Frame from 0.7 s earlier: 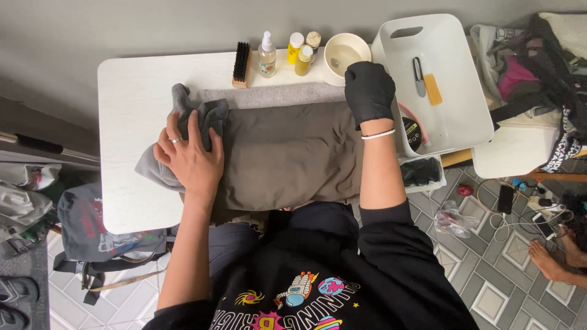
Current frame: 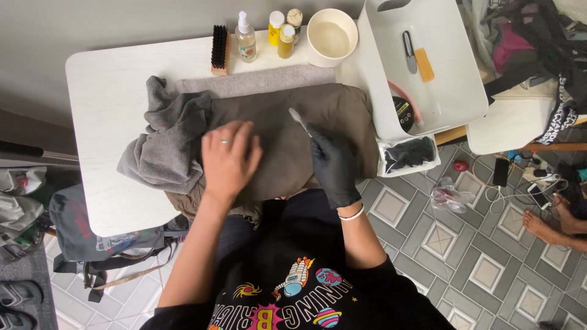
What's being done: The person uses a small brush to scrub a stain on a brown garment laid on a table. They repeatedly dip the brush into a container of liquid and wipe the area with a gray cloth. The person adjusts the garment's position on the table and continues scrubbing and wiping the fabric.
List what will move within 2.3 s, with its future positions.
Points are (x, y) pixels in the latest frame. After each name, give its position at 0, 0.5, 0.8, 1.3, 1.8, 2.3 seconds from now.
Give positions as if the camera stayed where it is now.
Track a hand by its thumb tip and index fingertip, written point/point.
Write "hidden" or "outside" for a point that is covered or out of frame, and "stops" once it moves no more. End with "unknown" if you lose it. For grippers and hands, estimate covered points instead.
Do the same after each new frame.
small gray toothbrush-style brush: (304, 125) (307, 126) (301, 128) (314, 128) (320, 121) (318, 116)
left hand: (254, 139)/(252, 123) (283, 148)/(276, 140) (291, 156)/(284, 143) stops
right hand: (311, 137)/(306, 126) (317, 134)/(315, 124) (307, 143)/(303, 131) (319, 144)/(317, 138) (326, 137)/(323, 127) (324, 131)/(320, 122)

